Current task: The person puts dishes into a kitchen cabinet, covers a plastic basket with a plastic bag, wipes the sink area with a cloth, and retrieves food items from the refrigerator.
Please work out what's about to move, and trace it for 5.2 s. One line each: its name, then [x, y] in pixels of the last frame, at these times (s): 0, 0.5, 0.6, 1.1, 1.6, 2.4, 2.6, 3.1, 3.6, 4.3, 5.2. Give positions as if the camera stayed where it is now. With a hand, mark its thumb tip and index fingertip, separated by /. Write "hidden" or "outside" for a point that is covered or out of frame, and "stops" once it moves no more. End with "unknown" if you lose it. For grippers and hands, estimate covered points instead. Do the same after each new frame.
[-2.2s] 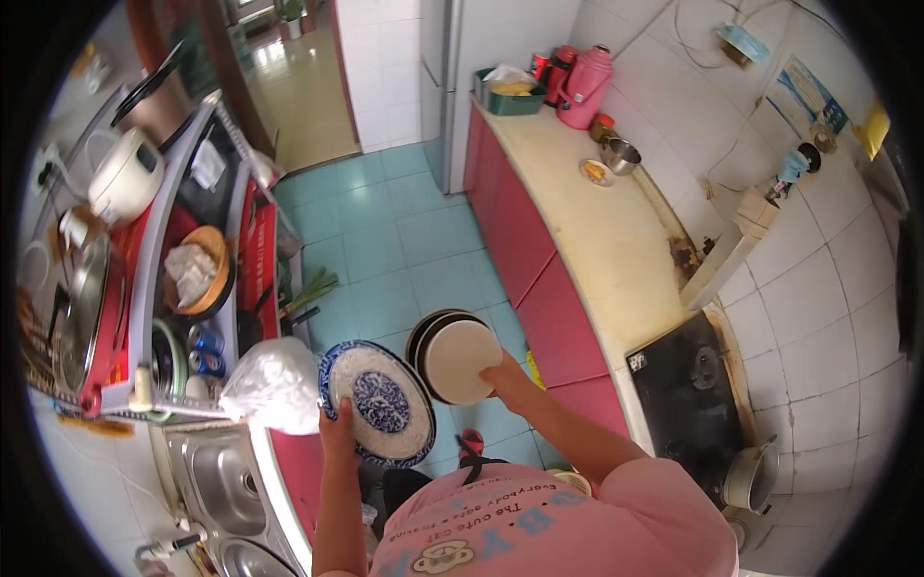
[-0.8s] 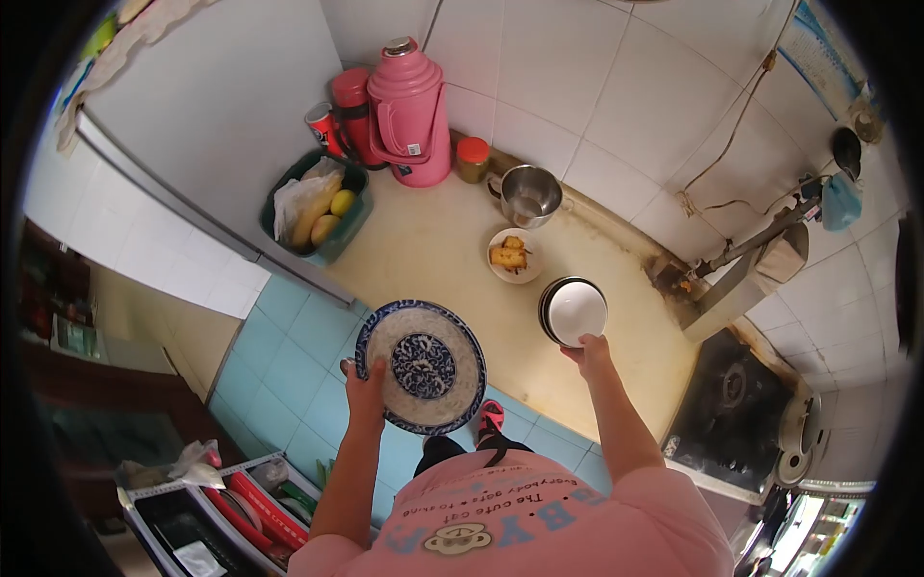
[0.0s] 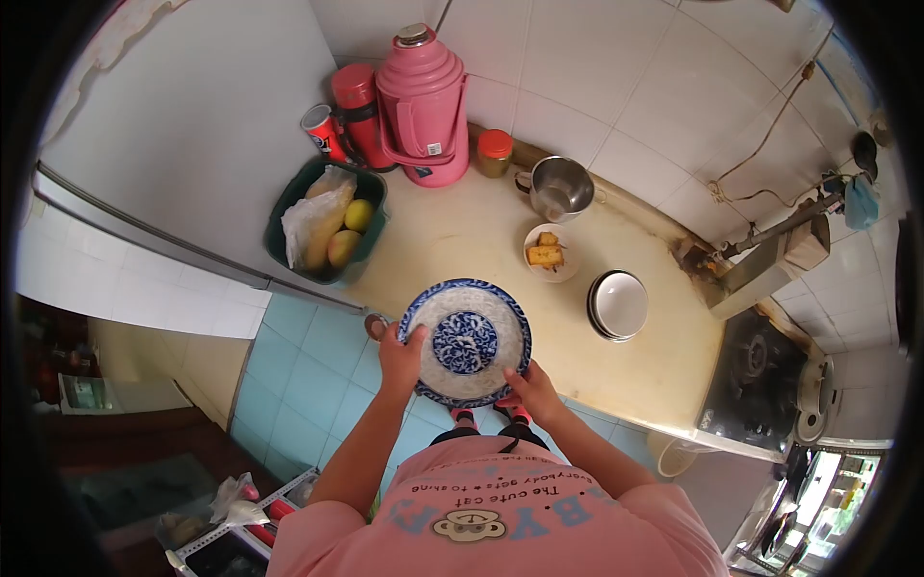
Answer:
blue-and-white patterned plates: [465, 343] [475, 332] [482, 323] [481, 299] stops
metal serving spoon: [378, 329] [394, 310] [378, 301] [384, 305] [390, 309] [375, 389] [366, 406] [315, 426] [304, 432] [358, 428] [438, 440]
pink cabinet door: [590, 392] [590, 392] [590, 392] [590, 392] [590, 392] [590, 392] [590, 392] [502, 356] [501, 384] [511, 421] [511, 421]
left hand: [421, 329]/[413, 326] [431, 312]/[415, 310] [421, 301]/[405, 299] [426, 314]/[416, 310] [430, 322]/[422, 319] [409, 398]/[407, 392] [393, 413]/[396, 408] [336, 438]/[339, 431] [323, 443]/[327, 437] [374, 444]/[385, 440] [390, 421]/[404, 420]
right hand: [504, 370]/[504, 360] [507, 360]/[503, 347] [513, 352]/[509, 339] [507, 325]/[503, 316] [505, 319]/[505, 314] [462, 388]/[458, 363] [444, 379]/[446, 344] [425, 384]/[427, 355] [420, 398]/[423, 375] [388, 471]/[391, 464] [450, 460]/[452, 464]

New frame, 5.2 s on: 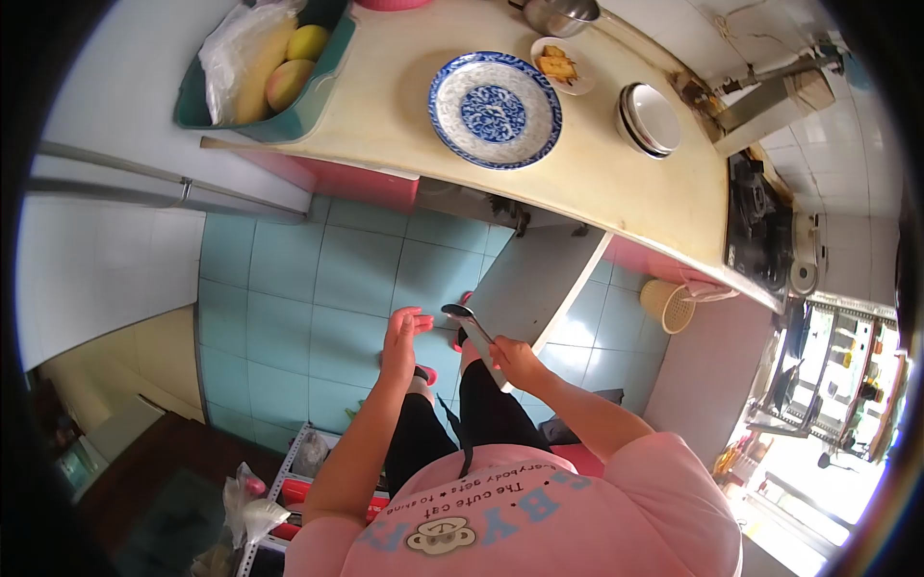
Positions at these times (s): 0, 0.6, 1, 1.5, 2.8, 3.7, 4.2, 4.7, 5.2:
metal serving spoon: [469, 326] [504, 285] [551, 310] [561, 312] [506, 284] [502, 225] [500, 206] hidden hidden
pink cabinet door: [354, 183] [354, 183] [354, 183] [354, 183] [354, 183] [354, 183] [354, 183] [363, 179] [281, 231]
left hand: [406, 314]/[420, 310] [475, 339]/[463, 328] [504, 349]/[511, 320] [490, 353]/[491, 319] [526, 372]/[521, 357] [452, 346]/[459, 338] [422, 335]/[426, 329] [391, 315]/[396, 310] [311, 294]/[287, 284]
right hand: [495, 348]/[497, 353] [514, 325]/[511, 335] [560, 353]/[549, 363] [569, 353]/[558, 362] [514, 324]/[506, 338] [495, 236]/[492, 238] [510, 205]/[507, 210] [405, 206]/[410, 193] [355, 333]/[349, 309]

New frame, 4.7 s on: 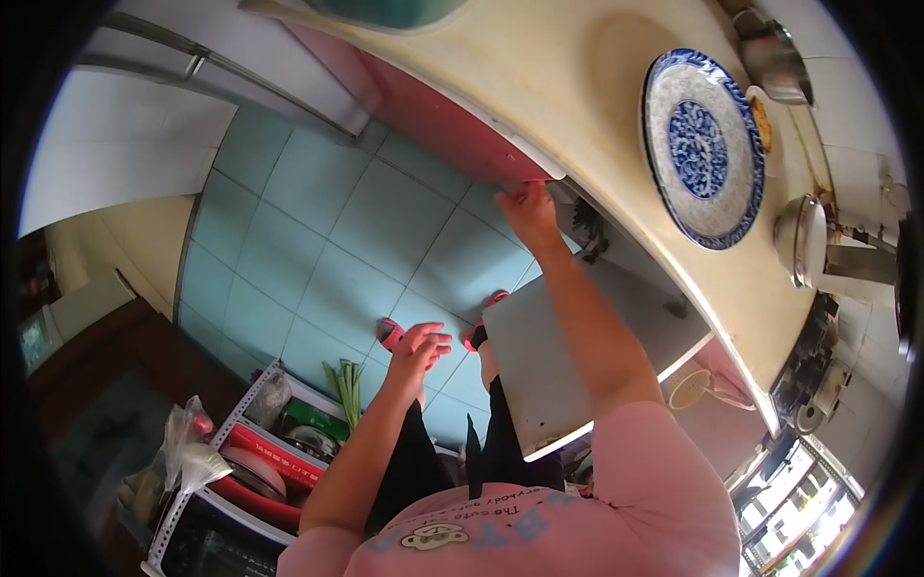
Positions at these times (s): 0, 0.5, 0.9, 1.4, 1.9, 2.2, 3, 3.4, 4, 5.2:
white bowl: [811, 241] [811, 241] [811, 241] [811, 241] [809, 248] [825, 328] [464, 337] [397, 379] [451, 335] [629, 208]
stack of steel bowls: [793, 241] [793, 241] [793, 241] [793, 241] [797, 239] [801, 311] [444, 334] [389, 368] [435, 324] [465, 341]
pink cabinet door: [455, 130] [320, 163] [290, 157] [302, 156] [305, 166] [306, 151] [346, 177] stops
left hand: [434, 336]/[441, 327] [333, 299]/[298, 263] [230, 288]/[202, 263] [239, 300]/[208, 262] [253, 299]/[224, 265] [250, 301]/[222, 266] [219, 342]/[186, 325] [319, 373]/[372, 332] [381, 326]/[415, 290] unknown
right hand: [505, 194]/[515, 179] [377, 344]/[379, 305] [697, 307]/[669, 293] [825, 303]/[799, 297] [802, 279]/[790, 269] [812, 365]/[795, 339] [475, 346]/[478, 326] [435, 363]/[432, 335] [489, 313]/[501, 287] [677, 223]/[666, 217]

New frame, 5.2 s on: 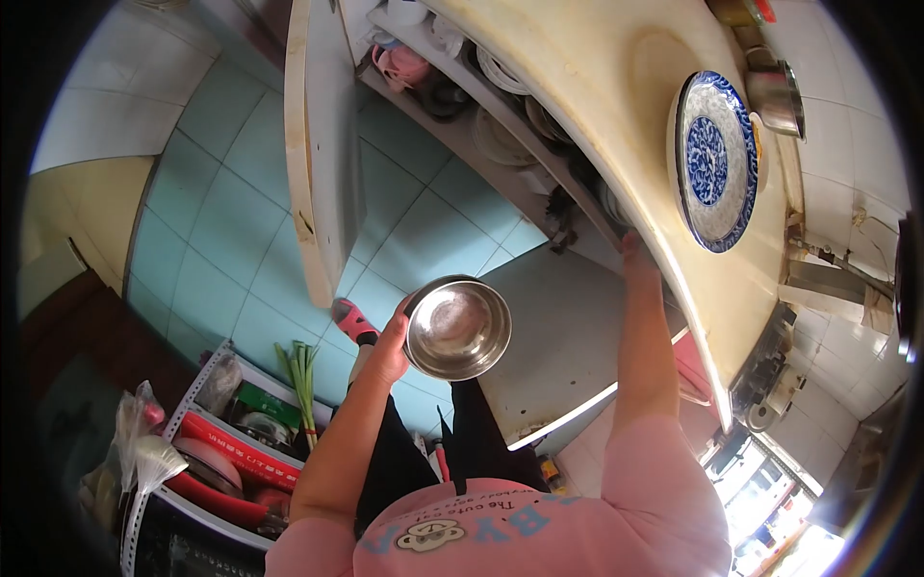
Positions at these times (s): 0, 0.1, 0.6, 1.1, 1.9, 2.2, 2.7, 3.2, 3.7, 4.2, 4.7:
stack of steel bowls: [456, 327] [458, 328] [458, 314] [534, 235] [511, 146] [504, 137] [510, 138] [510, 138] [510, 138] [514, 134] [475, 168]
pink cabinet door: [323, 144] [323, 144] [323, 144] [323, 144] [309, 163] [308, 163] [325, 147] [344, 121] [331, 149] [292, 169] [267, 174]
right hand: [663, 225]/[651, 218] [663, 222]/[651, 215] [564, 247]/[559, 241] [539, 258]/[543, 241] [524, 165]/[517, 166] [523, 152]/[518, 151] [505, 166]/[513, 163] [496, 265]/[485, 261] [515, 148]/[501, 160] [524, 150]/[514, 150] [490, 194]/[484, 191]

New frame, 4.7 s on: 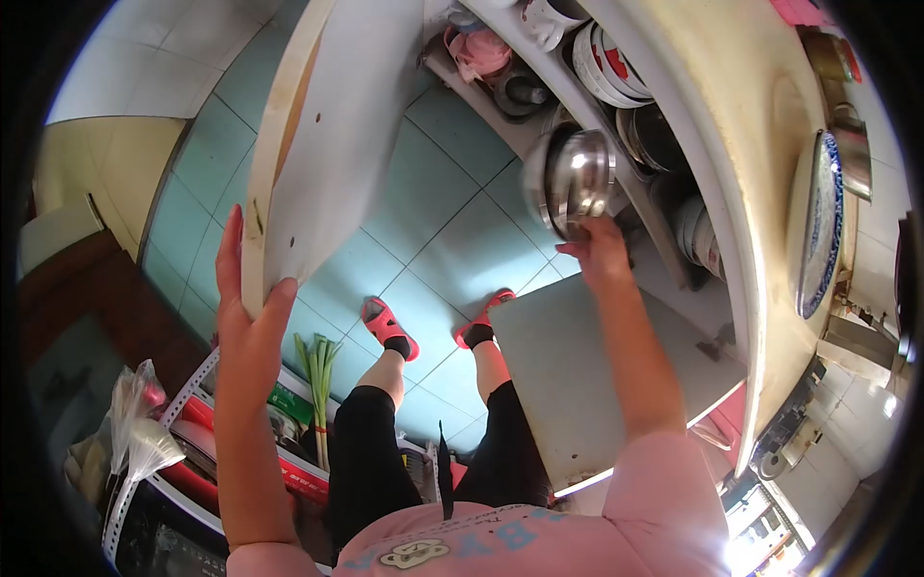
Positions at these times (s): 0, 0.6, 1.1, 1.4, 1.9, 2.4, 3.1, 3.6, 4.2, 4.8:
blue-and-white patterned plates: [819, 224] [819, 224] [819, 224] [819, 224] [819, 224] [819, 224] [813, 249] [524, 298] [579, 166] [576, 147]
stack of steel bowls: [572, 182] [643, 102] [663, 143] [660, 143] [656, 143] hidden hidden hidden [650, 138] [650, 138]
pink cabinet door: [329, 144] [345, 140] [347, 144] [354, 140] [364, 144] [394, 76] [408, 64] [356, 57] [363, 86] [387, 98]
left hand: [282, 287]/[240, 213] [296, 290]/[256, 218] [303, 292]/[265, 224] [307, 287]/[269, 229] [317, 288]/[281, 238] [313, 291]/[282, 234] [313, 293]/[284, 237] [302, 295]/[265, 226] [303, 293]/[271, 235] [307, 297]/[273, 250]
right hand: [584, 215]/[576, 210] [696, 131]/[683, 124] [709, 173]/[695, 165] [701, 168]/[687, 165] [690, 171]/[673, 174] [800, 362]/[770, 338] [821, 339]/[806, 315] [565, 350]/[555, 341] [586, 199]/[576, 196] [592, 168]/[582, 166]

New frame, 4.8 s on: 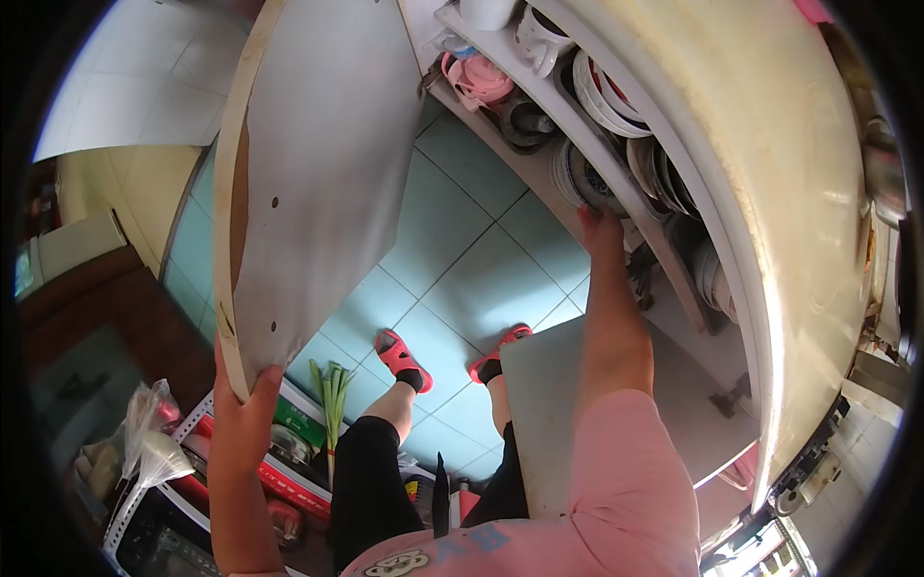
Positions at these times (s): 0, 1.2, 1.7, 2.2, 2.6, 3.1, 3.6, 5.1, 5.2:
pink cabinet door: [614, 404] [614, 404] [612, 415] [630, 348] hidden hidden hidden outside outside
pink cabinet door: [315, 180] [390, 148] [612, 160] [550, 122] hidden hidden hidden hidden hidden
small dish of fried food: [871, 260] [871, 260] [871, 260] [871, 260] [871, 260] [881, 260] [885, 206] hidden hidden
left hand: [272, 371]/[244, 321] [424, 398]/[395, 352] [771, 315]/[711, 276] [773, 243]/[678, 203] [751, 331]/[608, 249] unknown
right hand: [605, 203]/[595, 200] [610, 562]/[606, 547] [628, 533]/[616, 520] [707, 461]/[685, 429] [759, 415]/[747, 369] [882, 319]/[870, 308] [883, 268]/[875, 257] unknown

